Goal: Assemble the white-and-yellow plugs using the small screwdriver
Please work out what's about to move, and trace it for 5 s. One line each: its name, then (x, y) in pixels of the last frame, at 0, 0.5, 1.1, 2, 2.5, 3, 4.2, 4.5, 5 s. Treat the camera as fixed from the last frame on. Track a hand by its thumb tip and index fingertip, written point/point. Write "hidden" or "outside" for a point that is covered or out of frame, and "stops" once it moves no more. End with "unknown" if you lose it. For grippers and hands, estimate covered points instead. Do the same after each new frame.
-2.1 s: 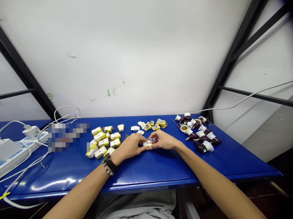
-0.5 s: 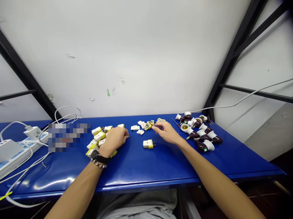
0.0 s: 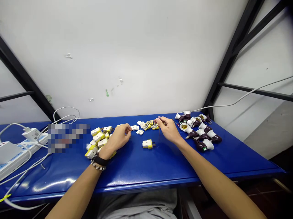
small screwdriver: (159, 125) (154, 123) (153, 123) (152, 131) (148, 132) (148, 133) (148, 133) (147, 133) (160, 124)
white-and-yellow plug: (147, 144) (147, 144) (147, 144) (148, 144) (147, 144) (147, 144) (147, 146) (147, 146) (135, 138)
left hand: (131, 131)/(132, 132) (144, 132)/(141, 127) (144, 134)/(142, 128) (145, 141)/(151, 138) (147, 139)/(150, 142) (147, 139)/(148, 141) (146, 141)/(151, 142) (146, 141)/(151, 142) (134, 140)/(135, 135)
right hand: (156, 118)/(155, 125) (156, 116)/(154, 120) (156, 117)/(154, 121) (150, 125)/(151, 131) (147, 128)/(144, 128) (146, 128)/(144, 126) (145, 128)/(146, 127) (144, 128)/(146, 129) (159, 124)/(156, 121)

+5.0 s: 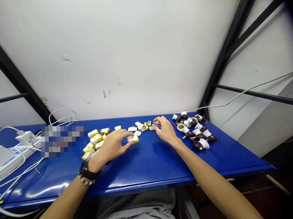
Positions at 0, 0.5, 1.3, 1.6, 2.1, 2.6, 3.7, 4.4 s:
small screwdriver: (157, 124) (155, 131) (151, 137) (152, 138) (152, 138) (152, 136) (153, 132) (156, 125)
white-and-yellow plug: (133, 139) (106, 137) stops
yellow plug body: (153, 128) (152, 132) (146, 143) stops
white plug cover: (138, 133) (138, 133) (136, 138) (139, 139) (144, 143) stops
left hand: (132, 141)/(133, 136) (111, 135)/(112, 133) (138, 140)/(137, 137) (141, 142)/(139, 138) (142, 146)/(143, 143) (132, 130)/(136, 130) (127, 137)/(126, 140) (128, 133)/(128, 136)
right hand: (157, 124)/(153, 122) (156, 134)/(153, 134) (146, 151)/(148, 141) (147, 151)/(148, 143) (147, 151)/(148, 143) (146, 148)/(146, 137) (145, 138)/(146, 136) (149, 123)/(149, 128)

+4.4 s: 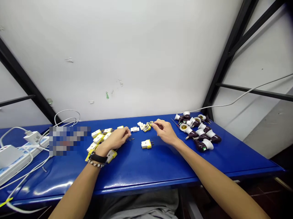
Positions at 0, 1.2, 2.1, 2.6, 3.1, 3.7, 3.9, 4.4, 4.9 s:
small screwdriver: (158, 125) (153, 123) (151, 129) (148, 133) stops
left hand: (131, 133)/(130, 136) (141, 127)/(141, 126) (147, 133)/(149, 135) (149, 139)/(150, 141) (147, 138)/(149, 140) (147, 140)/(149, 143) (148, 139)/(150, 139) (147, 140)/(149, 141) (146, 139)/(148, 141)
right hand: (152, 124)/(151, 129) (158, 116)/(157, 119) (152, 124)/(151, 126) (145, 129)/(145, 128) (143, 130)/(142, 126) (143, 130)/(141, 129) (142, 131)/(143, 132) (143, 129)/(143, 129) (143, 130)/(141, 127)

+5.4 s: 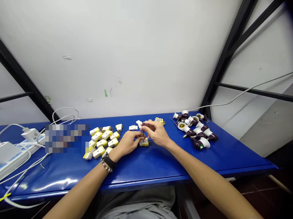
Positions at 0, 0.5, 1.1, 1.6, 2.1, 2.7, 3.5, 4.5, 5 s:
small screwdriver: (144, 131) (144, 131) (156, 120) (154, 128) (150, 129) (150, 130) (152, 129) (152, 134) (151, 134)
yellow plug body: (144, 143) (144, 143) (141, 139) (107, 128) stops
white plug cover: (143, 142) (144, 142) (140, 137) (106, 127) stops
yellow plug body: (145, 127) (145, 127) (145, 127) (145, 127) (145, 127) (147, 127) (147, 132) (147, 139) (146, 140)
white plug cover: (133, 128) (133, 128) (133, 128) (133, 128) (134, 127) (135, 129) (136, 130) (142, 139) (143, 140)
left hand: (143, 137)/(146, 140) (144, 138)/(145, 141) (141, 141)/(142, 134) (110, 126)/(105, 126) (131, 132)/(135, 127) (134, 130)/(135, 126) (138, 133)/(138, 128) (145, 142)/(142, 140) (146, 142)/(146, 140)
right hand: (142, 127)/(140, 126) (140, 128)/(143, 129) (154, 116)/(154, 117) (154, 129)/(150, 123) (150, 129)/(146, 126) (148, 131)/(146, 125) (147, 135)/(149, 130) (148, 146)/(148, 138) (146, 148)/(148, 140)

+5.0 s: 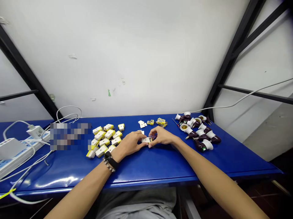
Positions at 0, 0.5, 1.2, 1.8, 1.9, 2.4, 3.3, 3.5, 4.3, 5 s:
small screwdriver: (153, 135) (153, 135) (154, 135) (154, 135) (154, 136) (155, 129) (154, 121) (153, 121) (153, 123) (150, 130)
left hand: (148, 143)/(148, 140) (148, 143)/(148, 139) (149, 144)/(148, 141) (149, 146)/(151, 140) (143, 138)/(146, 135) (127, 141)/(128, 141) (139, 125)/(139, 125) (138, 124)/(139, 124) (144, 131)/(145, 129) (146, 135)/(149, 136)
right hand: (149, 148)/(151, 140) (148, 148)/(149, 141) (149, 147)/(149, 143) (149, 147)/(149, 142) (149, 148)/(148, 142) (148, 133)/(148, 132) (157, 115)/(156, 118) (156, 115)/(155, 118) (157, 114)/(156, 118) (149, 122)/(149, 125)

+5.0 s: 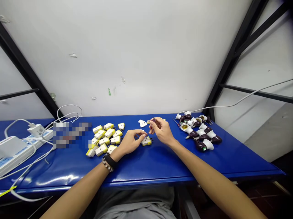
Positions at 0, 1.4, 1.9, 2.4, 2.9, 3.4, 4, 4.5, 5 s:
left hand: (146, 135)/(149, 136) (146, 135)/(147, 139) (145, 137)/(148, 140) (144, 137)/(147, 141) (144, 137)/(148, 141) (145, 137)/(149, 141) (145, 138)/(149, 141) (145, 138)/(148, 142) (147, 140)/(149, 138)
right hand: (149, 122)/(149, 125) (144, 126)/(143, 124) (144, 127)/(143, 127) (144, 126)/(142, 128) (143, 128)/(141, 124) (144, 126)/(141, 125) (143, 126)/(143, 125) (142, 127)/(143, 126) (148, 121)/(148, 121)

